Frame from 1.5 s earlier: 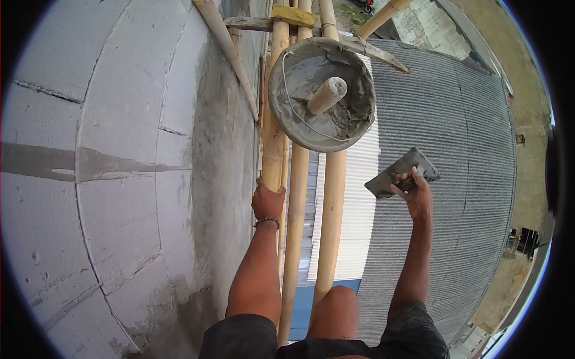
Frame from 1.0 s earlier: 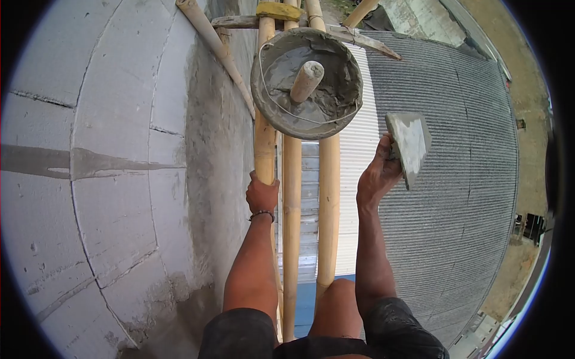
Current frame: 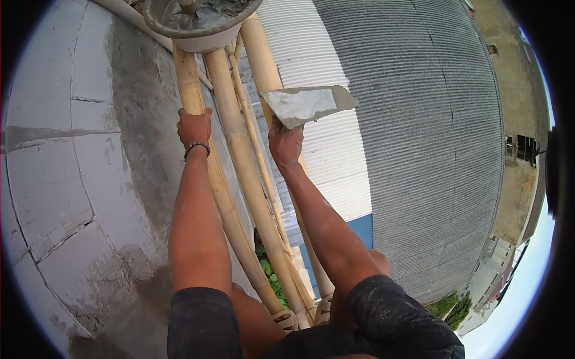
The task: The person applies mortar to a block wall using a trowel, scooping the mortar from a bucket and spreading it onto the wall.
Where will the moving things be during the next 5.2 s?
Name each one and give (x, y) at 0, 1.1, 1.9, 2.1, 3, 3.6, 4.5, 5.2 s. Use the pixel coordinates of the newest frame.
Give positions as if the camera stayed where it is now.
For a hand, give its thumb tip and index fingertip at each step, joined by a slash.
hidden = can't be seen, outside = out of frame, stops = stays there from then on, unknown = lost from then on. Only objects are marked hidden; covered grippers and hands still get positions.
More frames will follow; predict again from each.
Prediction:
rectangular steel plastering trowel: (308, 103) (307, 102) (344, 65) (354, 55) outside outside (316, 20) (348, 341)
mortar bucket with wire handle: (201, 16) (201, 16) (201, 16) (201, 16) (201, 16) (204, 4) (231, 85) (273, 227)
wooden-handled scooping trowel: (189, 7) (189, 7) (189, 7) (189, 7) (189, 7) (189, 7) (203, 115) (277, 276)
left hand: (209, 111)/(189, 114) (231, 190)/(202, 184) (229, 191)/(202, 184) (230, 192)/(202, 184) (229, 191)/(201, 183) (229, 190)/(200, 183) (219, 183)/(202, 183) (220, 216)/(233, 210)
right hand: (275, 115)/(281, 106) (272, 119)/(277, 107) (362, 45)/(339, 44) (394, 28)/(358, 27) outside outside (234, 80)/(295, 72) (315, 338)/(321, 327)

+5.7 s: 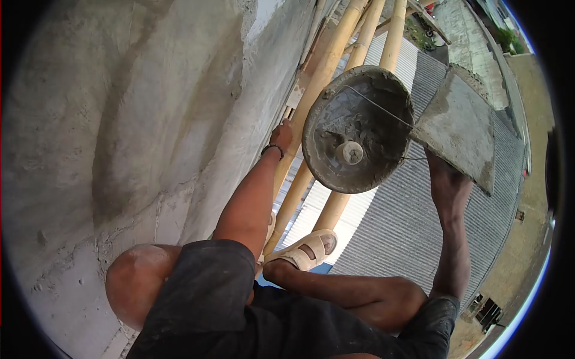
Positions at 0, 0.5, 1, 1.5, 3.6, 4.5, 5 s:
rectangular steel plastering trowel: (458, 127) (436, 160) (418, 166) (410, 180) (424, 143) (403, 89) (396, 84)
mortar bucket with wire handle: (358, 129) (331, 174) (326, 186) (312, 212) (288, 268) (303, 206) (312, 188)
wooden-handled scooping trowel: (350, 151) (328, 210) (324, 215) (314, 232) (294, 273) (310, 228) (326, 212)
left hand: (290, 122)/(286, 128) (289, 131)/(289, 128) (295, 127)/(290, 126) (280, 138)/(280, 139) outside outside outside
right hand: (425, 148)/(437, 132) (403, 194)/(412, 180) (386, 193)/(400, 173) (379, 199)/(399, 175) (393, 155)/(408, 157) (387, 103)/(392, 113) (387, 93)/(386, 91)

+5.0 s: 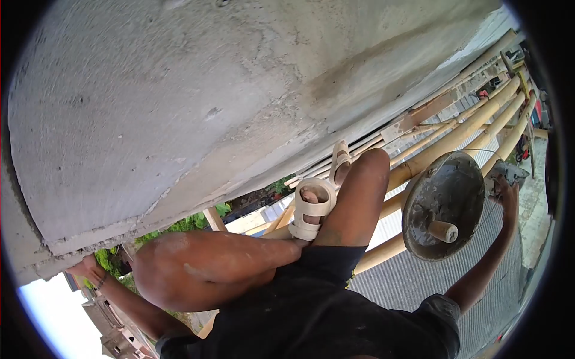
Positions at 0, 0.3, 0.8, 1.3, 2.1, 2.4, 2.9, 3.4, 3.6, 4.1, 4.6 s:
rectangular steel plastering trowel: (506, 178) (505, 171) (509, 163) (511, 162) (522, 205) hidden outside (208, 252) (215, 248) stops
mortar bucket with wire handle: (442, 206) (439, 212) (432, 220) stops
left hand: (55, 259)/(55, 240) (58, 255)/(57, 236) (58, 252)/(55, 232) (58, 249)/(55, 228) (58, 249)/(53, 225) (55, 252)/(51, 227) (114, 247)/(115, 229) (163, 228)/(157, 220) (161, 229)/(157, 219) (143, 238)/(142, 229) (161, 230)/(157, 218)
right hand: (500, 179)/(497, 178) (501, 171)/(500, 174) (506, 167)/(504, 152) (504, 165)/(505, 150) (522, 181)/(533, 160) unknown

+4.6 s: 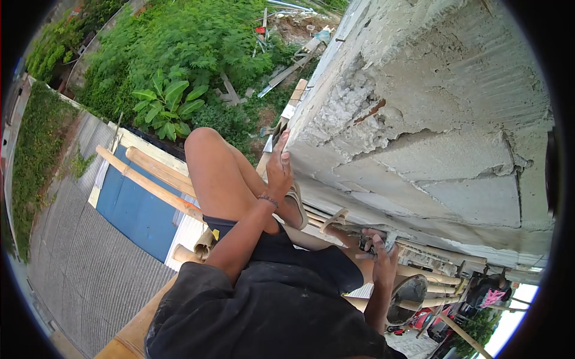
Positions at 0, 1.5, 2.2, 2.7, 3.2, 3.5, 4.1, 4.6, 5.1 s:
rectangular steel plastering trowel: (377, 236) (378, 209) (417, 216) (398, 201) (370, 203) (380, 217) (398, 236) (402, 236) (423, 266)
wooden-handled scooping trowel: (406, 304) (406, 304) (406, 304) (406, 304) (406, 304) (406, 304) (400, 301) (404, 310) (417, 321)
left hand: (290, 153)/(286, 134) (289, 160)/(276, 146) (364, 247)/(368, 235) (409, 222)/(408, 222) (378, 229)/(373, 227) (366, 238)/(358, 230) (384, 243)/(380, 232) (389, 245)/(384, 232) (413, 274)/(411, 255)
right hand: (378, 237)/(372, 231) (387, 224)/(387, 221) (440, 251)/(442, 252) (418, 229)/(419, 226) (381, 230)/(368, 230) (391, 271)/(379, 277) (396, 305)/(402, 304) (400, 312)/(403, 313) (411, 333)/(410, 337)

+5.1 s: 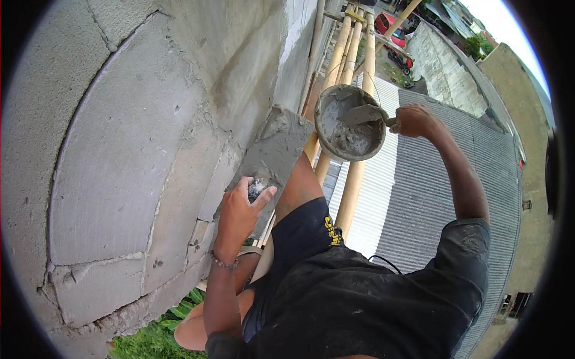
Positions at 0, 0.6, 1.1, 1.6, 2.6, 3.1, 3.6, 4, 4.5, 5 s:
rectangular steel plastering trowel: (268, 163) (321, 139) (332, 145) (334, 139) (320, 137) (345, 137) (341, 136) (341, 144) (336, 134) (342, 147)
wooden-handled scooping trowel: (377, 118) (371, 130) (363, 131) (366, 126) (388, 109) (399, 99) (394, 111) (390, 128) (393, 143) (400, 119)
left hand: (273, 190)/(253, 185) (340, 138)/(321, 134) (349, 143)/(334, 139) (347, 149)/(332, 146) (312, 139)/(305, 153) (331, 131)/(336, 134) (330, 133)/(338, 137) (334, 140)/(343, 145) (334, 139)/(346, 145) (343, 153)/(358, 160)
right hand: (393, 129)/(402, 125) (372, 166)/(382, 163) (360, 167)/(371, 165) (361, 161)/(372, 158) (384, 140)/(393, 142) (402, 135)/(401, 141) (417, 131)/(400, 142) (416, 139)/(400, 155) (417, 153)/(404, 164) (426, 133)/(405, 142)

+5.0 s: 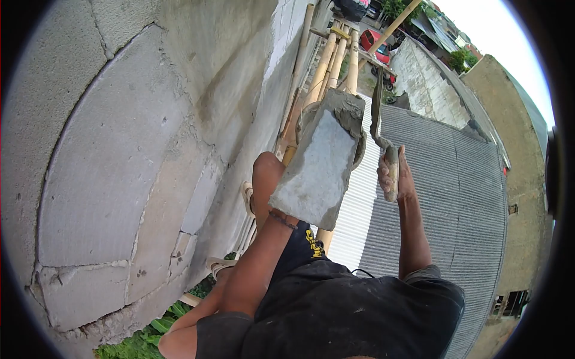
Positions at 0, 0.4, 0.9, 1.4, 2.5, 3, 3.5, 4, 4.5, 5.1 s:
rectangular steel plastering trowel: (322, 162) (323, 164) (315, 170) (303, 166) (250, 238) (236, 255) (216, 249) (294, 120) (247, 208) (211, 226)
wooden-handled scooping trowel: (379, 133) (383, 125) (369, 135) (373, 160) (336, 163) (351, 168) stops
left hand: (323, 167)/(337, 173) (323, 176)/(339, 183) (321, 180)/(339, 189) (309, 169)/(331, 177) (229, 233)/(253, 229) (211, 260)/(238, 258) (193, 276)/(219, 280) (147, 343)/(161, 338) outside/(96, 347) (105, 336)/(95, 343)
right hand: (405, 146)/(383, 155) (402, 140)/(382, 150) (393, 139)/(383, 153) (392, 163)/(387, 177) (321, 166)/(321, 157) (248, 221)/(236, 209) (238, 209)/(227, 198) (305, 148)/(308, 124) (244, 211)/(238, 188) (221, 227)/(214, 217)

